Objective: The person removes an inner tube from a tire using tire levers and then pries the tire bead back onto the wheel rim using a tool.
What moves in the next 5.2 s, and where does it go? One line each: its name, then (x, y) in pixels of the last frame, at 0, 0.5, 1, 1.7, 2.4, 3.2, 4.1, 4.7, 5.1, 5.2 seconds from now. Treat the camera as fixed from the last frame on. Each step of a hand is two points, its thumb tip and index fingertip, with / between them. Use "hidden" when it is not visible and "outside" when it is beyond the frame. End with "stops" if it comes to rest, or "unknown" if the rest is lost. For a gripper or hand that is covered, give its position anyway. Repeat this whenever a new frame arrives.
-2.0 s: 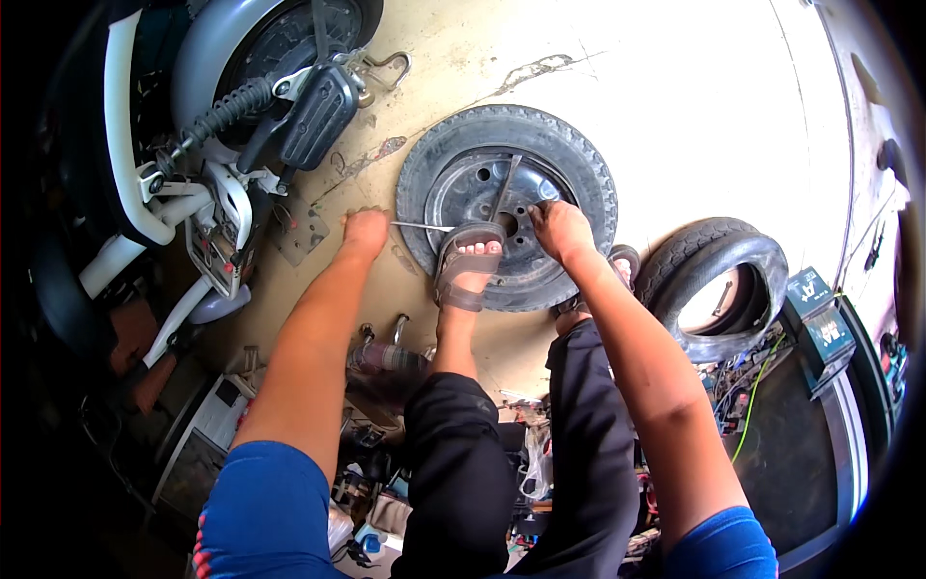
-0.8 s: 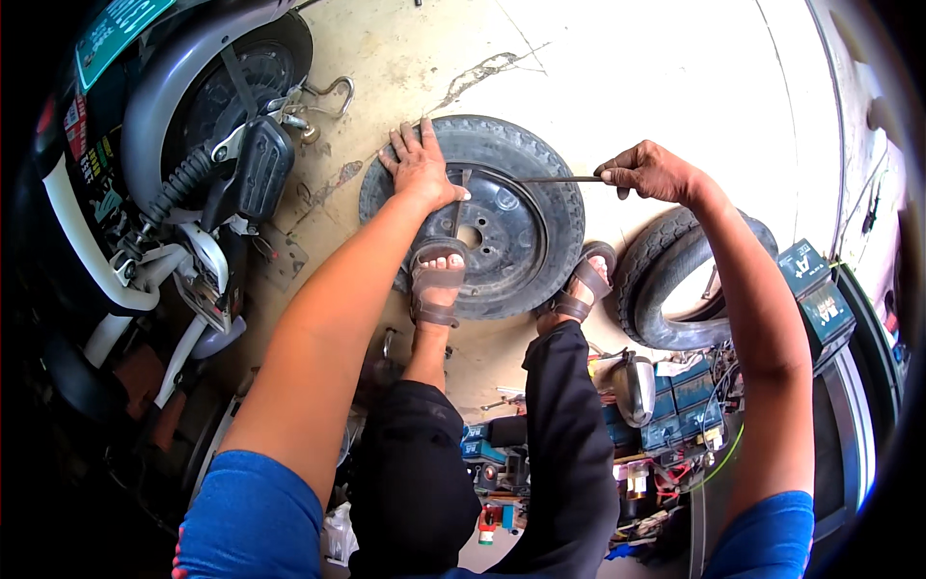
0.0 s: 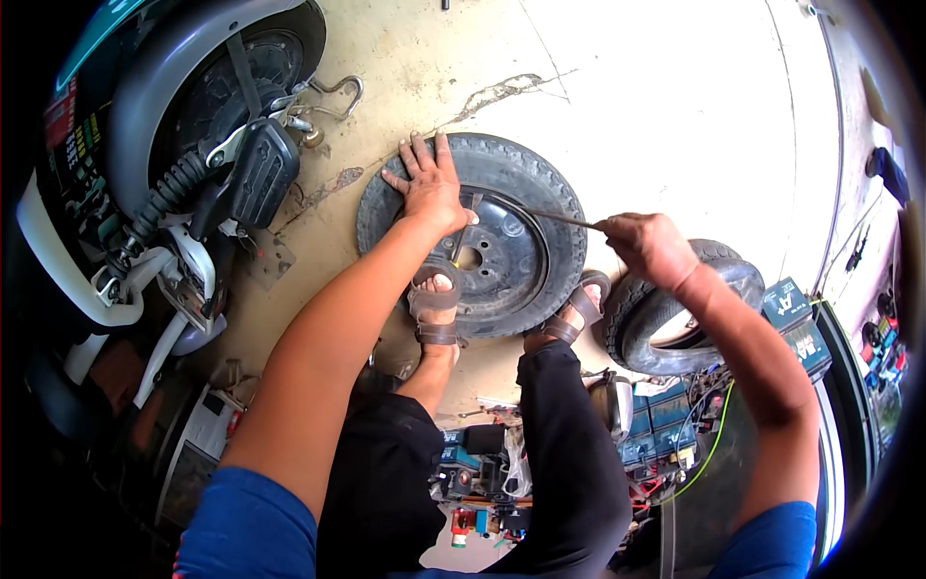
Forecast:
orange-handled tire lever: (583, 224) (571, 230) (558, 253) (487, 265) (585, 273) (587, 253) (535, 282) (505, 275) (592, 295) (585, 293)
right hand: (614, 241)/(601, 230) (583, 242)/(581, 233) (550, 267)/(550, 281) (459, 287)/(477, 280) (599, 292)/(592, 276) (595, 258)/(591, 264) (518, 295)/(518, 310) (478, 289)/(487, 295) (599, 320)/(601, 304) (591, 329)/(597, 301)

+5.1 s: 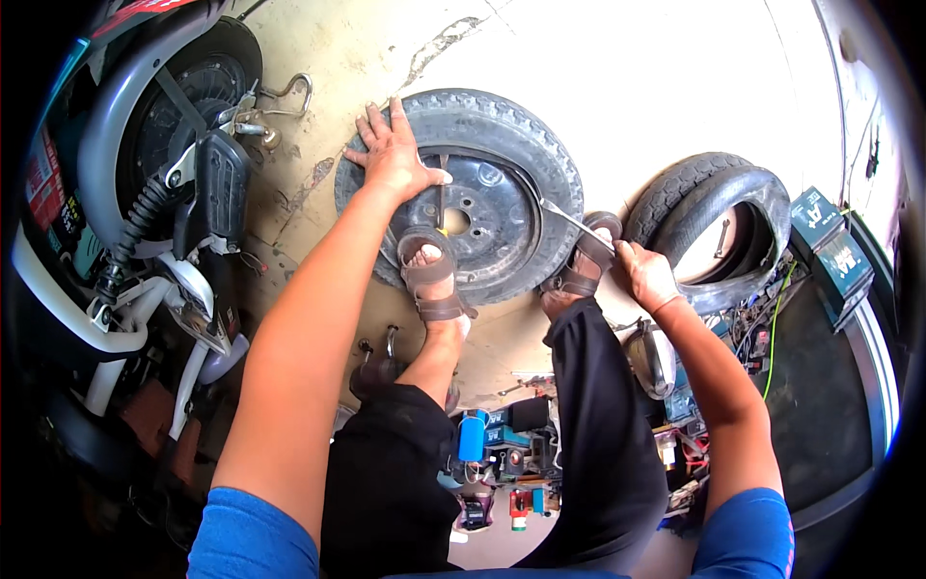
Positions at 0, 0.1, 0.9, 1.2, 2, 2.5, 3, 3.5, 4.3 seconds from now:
black tire on steel wheel rim: (459, 198) (459, 198) (459, 198) (459, 198) (459, 198) (459, 198) (458, 173) (425, 192) (446, 405)
orange-handled tire lever: (596, 236) (582, 232) (562, 242) (502, 252) (501, 233) (568, 246) (594, 212) (557, 231) (529, 256)
yellow-handled tire lever: (441, 211) (441, 211) (441, 211) (441, 211) (441, 211) (441, 211) (441, 211) (453, 196) (465, 271)
left hand: (440, 180)/(384, 100) (436, 182)/(382, 100) (435, 184)/(383, 108) (437, 181)/(387, 103) (438, 173)/(394, 95) (437, 167)/(389, 91) (334, 127)/(348, 137) (294, 150)/(310, 136) (415, 384)/(381, 379)
right hand: (610, 262)/(608, 243) (599, 270)/(598, 239) (567, 256)/(562, 273) (480, 262)/(481, 275) (461, 258)/(469, 282) (559, 283)/(569, 292) (579, 224)/(571, 226) (542, 232)/(534, 239) (498, 257)/(505, 254)

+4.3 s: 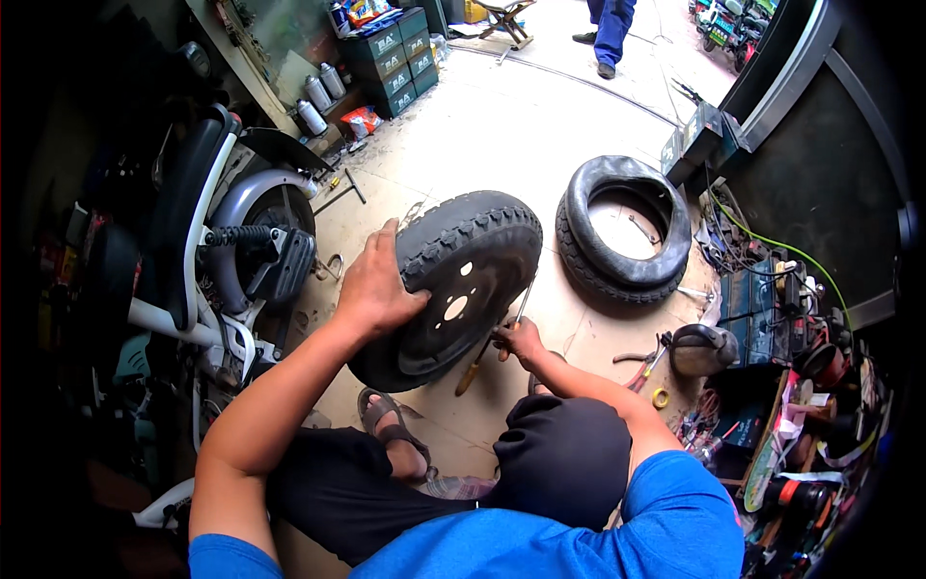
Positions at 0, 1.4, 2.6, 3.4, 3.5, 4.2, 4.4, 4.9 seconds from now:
black tire on steel wheel rim: (449, 291) (439, 275) (448, 307) (446, 300) (447, 299) (451, 295) (449, 295) (436, 286)
orange-handled tire lever: (518, 316) hidden (542, 294) (528, 259) (526, 258) (510, 231) (501, 228) (508, 287)
yellow-handled tire lever: (479, 358) (523, 362) hidden hidden hidden hidden hidden hidden
left hand: (423, 295)/(390, 220) (412, 257)/(380, 197) (439, 264)/(441, 220) (446, 265)/(447, 213) (445, 265)/(447, 212) (447, 262)/(442, 206) (449, 258)/(442, 201) (433, 251)/(413, 191)
right hand: (496, 327)/(502, 328) (543, 361)/(546, 361) (575, 314)/(567, 292) (562, 258)/(566, 258) (560, 258)/(566, 258) (528, 215)/(537, 219) (525, 217)/(535, 217) (517, 313)/(520, 290)

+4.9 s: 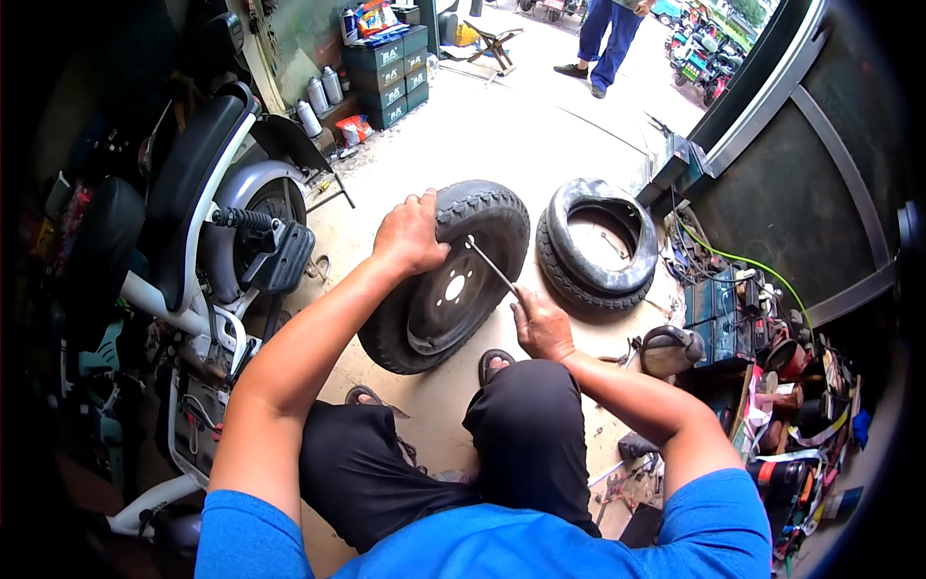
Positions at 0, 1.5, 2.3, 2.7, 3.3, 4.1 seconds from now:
black tire on steel wheel rim: (444, 278) (472, 284) (462, 267) (458, 263) (437, 271) (435, 280)
orange-handled tire lever: (506, 282) (535, 291) (509, 283) (502, 300) (539, 338) (506, 272)
left hand: (440, 246)/(426, 190) (454, 270)/(445, 242) (452, 249)/(427, 213) (449, 293)/(403, 223) (455, 251)/(423, 191) (419, 263)/(413, 212)
right hand: (514, 306)/(517, 286) (568, 310)/(551, 293) (519, 307)/(518, 286) (497, 311)/(493, 317) (535, 356)/(543, 345) (532, 289)/(521, 281)

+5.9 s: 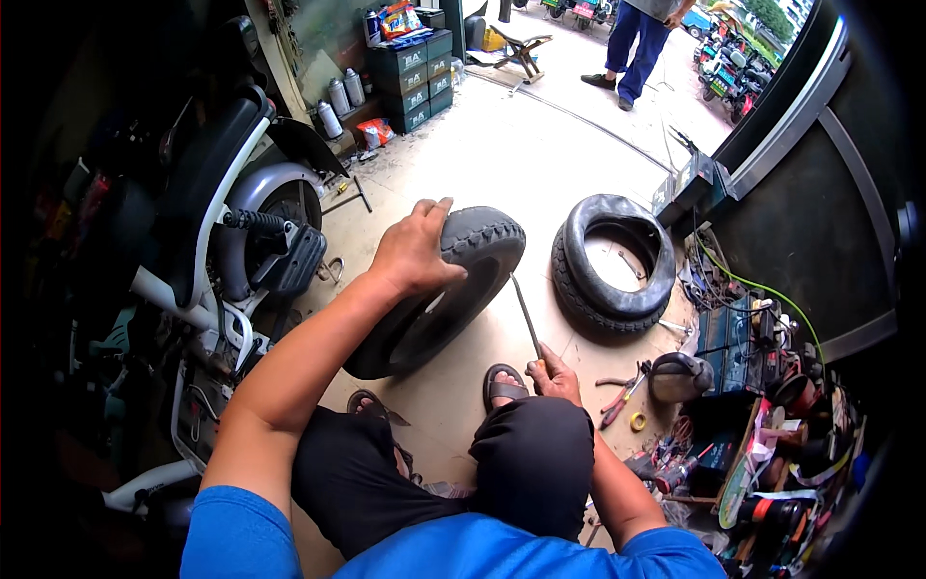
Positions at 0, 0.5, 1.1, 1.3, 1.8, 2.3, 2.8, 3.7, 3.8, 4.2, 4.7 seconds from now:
black tire on steel wheel rim: (437, 292) (441, 293) (438, 286) (431, 279) (442, 270) (458, 268) (460, 270) (440, 254) stops
orange-handled tire lever: (534, 337) (519, 314) (500, 269) (487, 294) (481, 309) (505, 313) (485, 310) (457, 305) (474, 319) (482, 350) (483, 352)
left hand: (454, 276)/(441, 201) (434, 293)/(409, 230) (431, 273)/(413, 225) (418, 270)/(395, 209) (422, 291)/(390, 219) (448, 283)/(418, 213) (447, 271)/(426, 209) (416, 269)/(381, 203) (412, 262)/(374, 200) (424, 246)/(379, 199) (439, 236)/(384, 197)
right hand: (532, 367)/(537, 346) (540, 345)/(529, 318) (524, 284)/(513, 278) (501, 324)/(497, 296) (466, 319)/(463, 321) (522, 349)/(516, 316) (506, 289)/(506, 288) (453, 322)/(448, 316) (462, 331)/(457, 327) (497, 373)/(490, 345) (504, 384)/(494, 348)

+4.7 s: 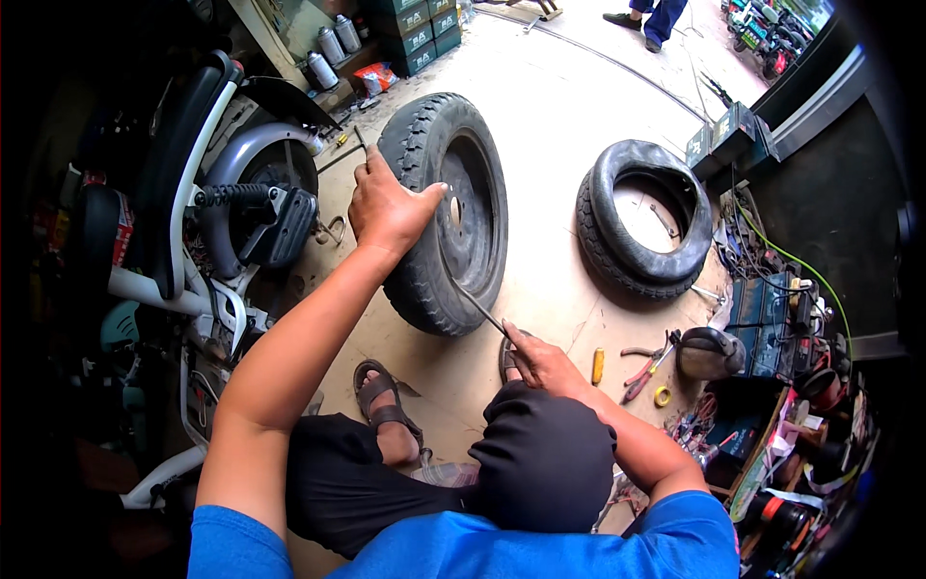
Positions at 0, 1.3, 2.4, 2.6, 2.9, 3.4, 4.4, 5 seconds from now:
black tire on steel wheel rim: (441, 214) (448, 214) (451, 211) (446, 213) (468, 215) (481, 210) (453, 245) (446, 290)
orange-handled tire lever: (495, 323) (470, 310) (487, 312) (474, 312) (462, 303) hidden hidden hidden
left hand: (437, 190)/(368, 148) (440, 176)/(379, 141) (443, 176)/(382, 140) (433, 180)/(373, 142) (450, 192)/(393, 142) (462, 217)/(428, 146) (449, 286)/(393, 217) (412, 257)/(429, 263)
right hand: (518, 360)/(507, 320) (481, 341)/(479, 308) (508, 340)/(497, 313) (492, 339)/(483, 315) (471, 327)/(467, 305) (503, 237)/(504, 232) (578, 295)/(585, 291) (421, 274)/(435, 280)

